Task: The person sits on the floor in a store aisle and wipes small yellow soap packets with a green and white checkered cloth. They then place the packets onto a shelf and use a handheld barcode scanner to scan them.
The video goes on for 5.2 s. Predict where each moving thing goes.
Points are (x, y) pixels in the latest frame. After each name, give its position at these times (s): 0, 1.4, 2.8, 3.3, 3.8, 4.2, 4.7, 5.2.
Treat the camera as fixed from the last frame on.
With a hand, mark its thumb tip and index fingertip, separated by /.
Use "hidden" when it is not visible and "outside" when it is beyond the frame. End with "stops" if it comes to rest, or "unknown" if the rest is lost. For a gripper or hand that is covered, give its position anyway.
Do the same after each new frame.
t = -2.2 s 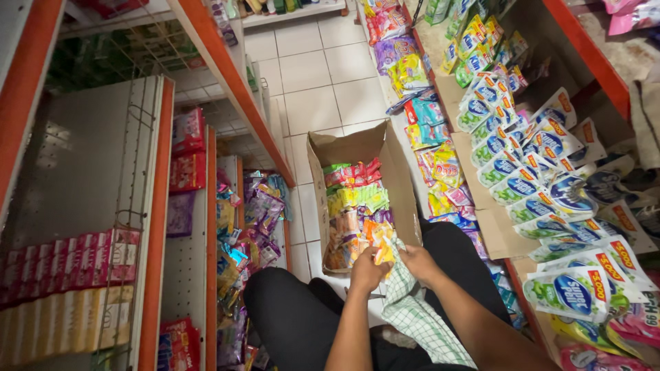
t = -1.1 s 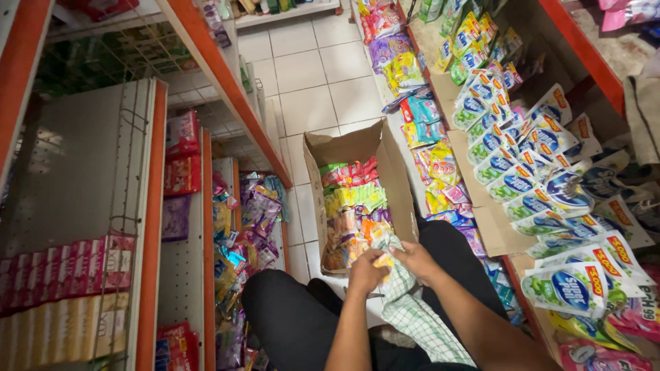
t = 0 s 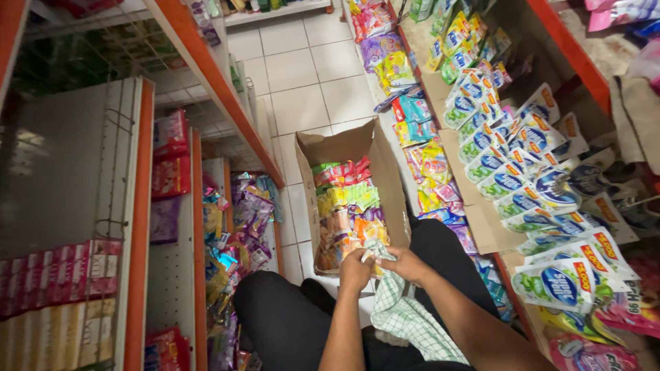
yellow soap packet: (374, 263) (365, 252) (375, 245) (366, 242) (374, 256) (367, 251) (366, 245) (373, 256)
green and white checkered cloth: (402, 309) (401, 300) (406, 297) (407, 287) (399, 293) (398, 290) (400, 295) (403, 303)
left hand: (374, 257)/(371, 254) (366, 257)/(358, 250) (380, 252)/(372, 246) (367, 246)/(363, 241) (370, 244)/(377, 253) (362, 244)/(369, 255) (366, 246)/(371, 254) (357, 243)/(371, 251)
right hand: (378, 261)/(377, 257) (395, 236)/(389, 237) (395, 236)/(393, 246) (409, 223)/(400, 234) (385, 232)/(383, 242) (393, 225)/(386, 231) (381, 228)/(384, 244) (384, 226)/(388, 243)

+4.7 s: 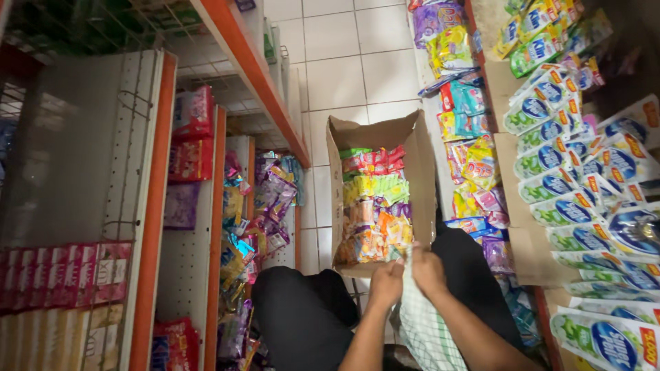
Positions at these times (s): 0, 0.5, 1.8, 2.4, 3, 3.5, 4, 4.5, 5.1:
yellow soap packet: (397, 258) (403, 271) (423, 301) (420, 279) (424, 289) (414, 282) (421, 295) (411, 292) (411, 297)
green and white checkered cloth: (423, 317) (424, 326) (442, 365) (444, 338) (452, 340) (453, 333) (449, 349) (444, 345) outside
left hand: (400, 260)/(402, 269) (391, 255)/(403, 266) (426, 316)/(426, 304) (431, 288)/(432, 282) (433, 276)/(434, 275) (412, 265)/(414, 263) (428, 279)/(431, 278) (416, 272)/(419, 274) (404, 280)/(417, 282)
right hand: (416, 242)/(415, 259) (419, 240)/(419, 259) (435, 298)/(435, 291) (435, 275)/(434, 282) (441, 272)/(440, 272) (464, 266)/(454, 270) (435, 278)/(431, 282) (425, 272)/(421, 272) (427, 284)/(424, 274)

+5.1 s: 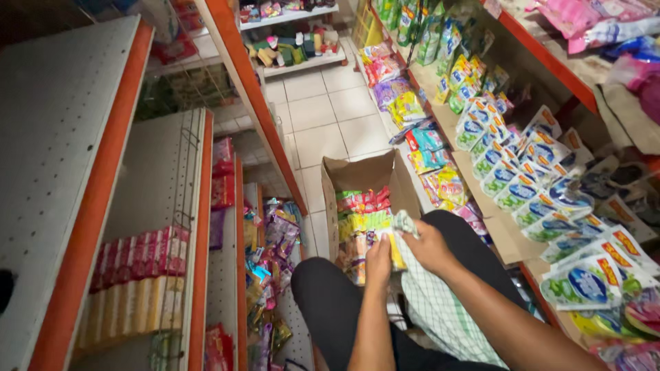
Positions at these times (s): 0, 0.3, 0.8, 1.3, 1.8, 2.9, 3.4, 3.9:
yellow soap packet: (393, 248) (350, 253) (318, 294) (340, 285) (337, 286) stops
green and white checkered cloth: (433, 299) (405, 322) (381, 335) (398, 324) stops
left hand: (384, 237)/(396, 238) (358, 252)/(366, 248) (319, 288)/(328, 280) (330, 280)/(341, 276) (327, 279)/(339, 275) (332, 277)/(343, 279) stops
right hand: (401, 232)/(398, 226) (371, 251)/(366, 242) (319, 277)/(319, 268) (336, 266)/(339, 268) (338, 274)/(337, 276) (340, 276)/(341, 281) (340, 287)/(338, 283) (341, 282)/(338, 285)

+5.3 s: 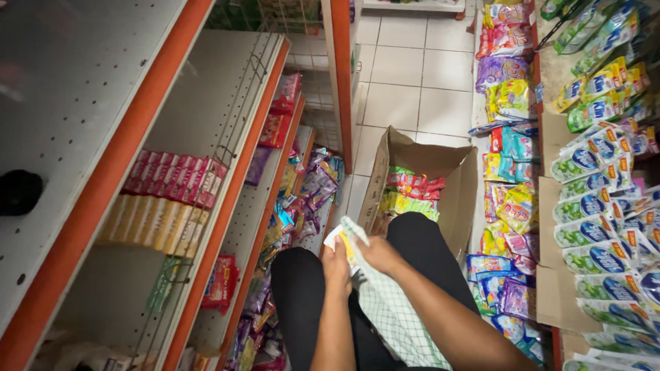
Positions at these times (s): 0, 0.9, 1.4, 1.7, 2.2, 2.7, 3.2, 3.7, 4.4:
yellow soap packet: (342, 244) (362, 274) (341, 240) (356, 244) (341, 234) (344, 243) (342, 250) hidden hidden
green and white checkered cloth: (390, 304) (393, 315) (391, 308) (391, 306) (390, 292) (376, 306) (381, 304) (365, 313) (362, 317)
left hand: (338, 238)/(346, 232) (353, 249)/(372, 253) (343, 237)/(355, 234) (356, 241)/(368, 244) (343, 242)/(340, 238) (354, 248)/(359, 245) (342, 243)/(348, 244) (334, 250)/(350, 251) (335, 270)/(345, 274)
right hand: (354, 243)/(354, 249) (361, 234)/(362, 242) (351, 249)/(349, 233) (360, 235)/(364, 230) (392, 215)/(387, 219) (346, 244)/(347, 227) (357, 228)/(359, 238) (339, 250)/(334, 245) (343, 260)/(346, 265)

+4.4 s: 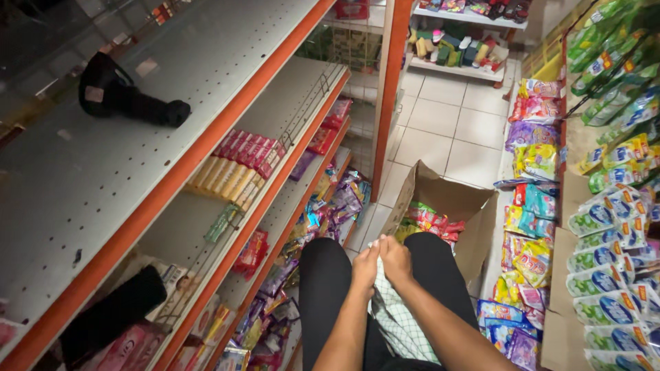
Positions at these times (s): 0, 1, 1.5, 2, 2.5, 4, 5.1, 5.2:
yellow soap packet: hidden (355, 266) (312, 322) outside outside outside outside outside
green and white checkered cloth: (394, 314) (402, 311) (374, 349) (374, 349) (374, 349) hidden hidden hidden
black handheld barcode scanner: (126, 99) (126, 99) (126, 99) (126, 99) (126, 99) (108, 124) (138, 200) (136, 200)
left hand: (375, 244)/(383, 252) (345, 251)/(356, 253) (314, 331)/(303, 301) outside outside/(134, 340) outside outside outside
right hand: (383, 238)/(384, 245) (393, 255)/(395, 243) (324, 295)/(323, 299) outside/(205, 366) (228, 310)/(226, 305) (29, 156)/(47, 138) (103, 278)/(93, 244) (106, 274)/(98, 234)

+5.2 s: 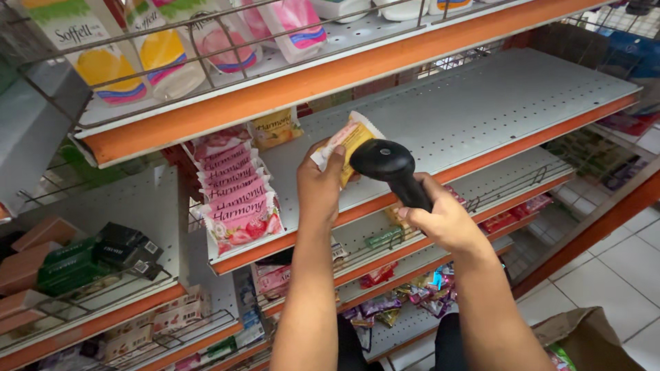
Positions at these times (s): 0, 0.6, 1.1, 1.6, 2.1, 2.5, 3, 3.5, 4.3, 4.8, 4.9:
yellow soap packet: (348, 146) (327, 138) (315, 142) (306, 131) (275, 133) (274, 130) (270, 129) (277, 127) hidden hidden hidden
black handheld barcode scanner: (394, 173) (393, 118) (387, 120) (393, 120) stops
left hand: (341, 148)/(344, 138) (319, 150)/(316, 136) (327, 148)/(320, 149) (304, 149)/(307, 143) (312, 151)/(296, 135) (304, 143)/(274, 137) (302, 139)/(288, 128) (312, 137)/(288, 123) (505, 314)/(503, 309) (552, 331)/(551, 326) (557, 332)/(557, 329)
right hand: (402, 212)/(400, 185) (395, 141)/(402, 121) (389, 144)/(398, 123) (315, 140)/(318, 127) (296, 131)/(287, 117) (293, 123)/(296, 115) (285, 124)/(297, 114) (298, 108)/(305, 106) (487, 345)/(482, 343) (577, 362)/(568, 365) outside/(582, 370)

